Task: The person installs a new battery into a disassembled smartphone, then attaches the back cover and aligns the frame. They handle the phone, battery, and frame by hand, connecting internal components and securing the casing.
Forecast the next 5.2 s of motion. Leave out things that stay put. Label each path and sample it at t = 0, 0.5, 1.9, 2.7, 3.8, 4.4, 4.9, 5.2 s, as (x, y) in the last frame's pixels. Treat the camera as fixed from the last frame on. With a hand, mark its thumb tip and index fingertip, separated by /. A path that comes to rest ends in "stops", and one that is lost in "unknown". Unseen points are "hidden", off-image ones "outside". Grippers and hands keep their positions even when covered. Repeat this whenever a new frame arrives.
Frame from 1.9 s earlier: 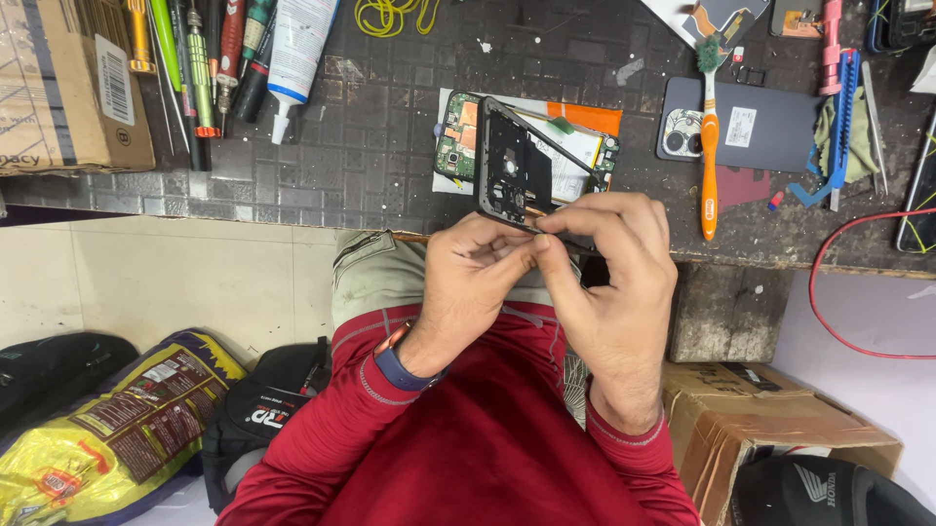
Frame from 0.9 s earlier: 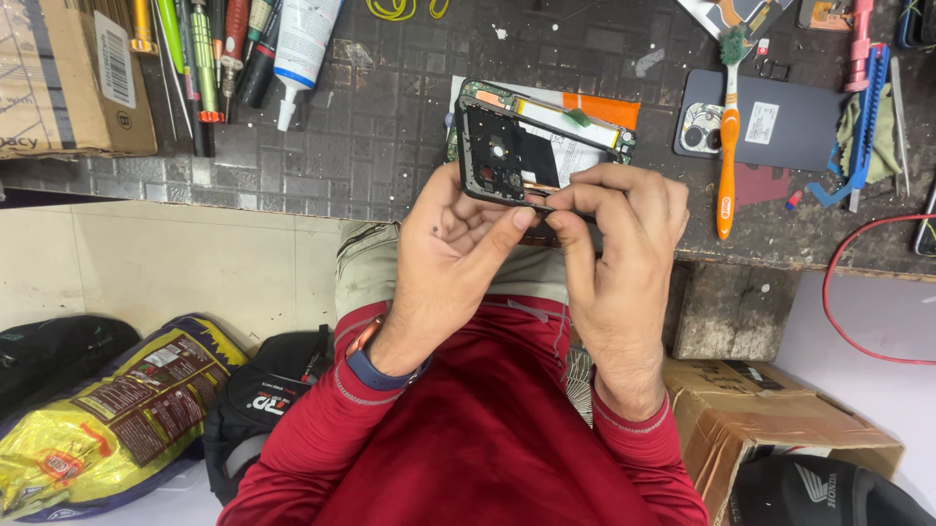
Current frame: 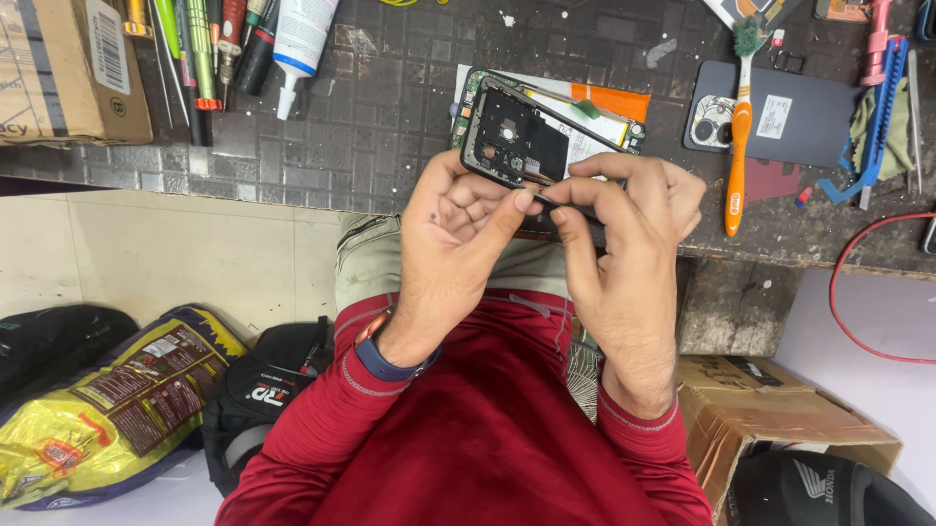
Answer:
black phone frame: (544, 146) (541, 144) (548, 117) (548, 109) stops
left hand: (519, 199)/(501, 157) (499, 211)/(486, 173) (496, 126)/(510, 142) (497, 111)/(500, 154) stops
right hand: (556, 212)/(556, 199) (545, 205)/(551, 200) (543, 173)/(547, 157) (546, 161)/(540, 146) (545, 161)/(537, 144) (536, 159)/(538, 145) stops

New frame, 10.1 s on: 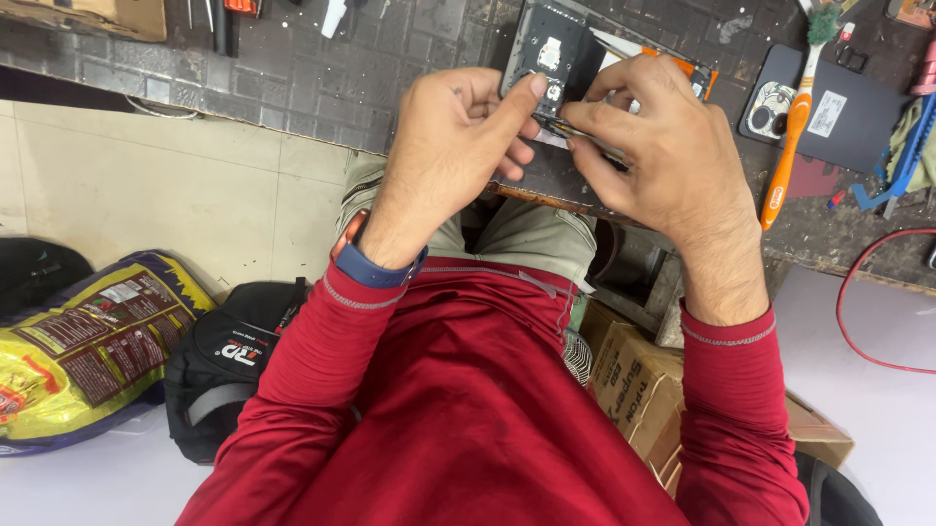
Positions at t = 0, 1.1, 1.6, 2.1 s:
left hand: (540, 79)/(536, 117) (538, 98)/(534, 130) stops
right hand: (577, 141)/(576, 119) (590, 162)/(568, 127) (591, 164)/(569, 130) (583, 151)/(581, 124)

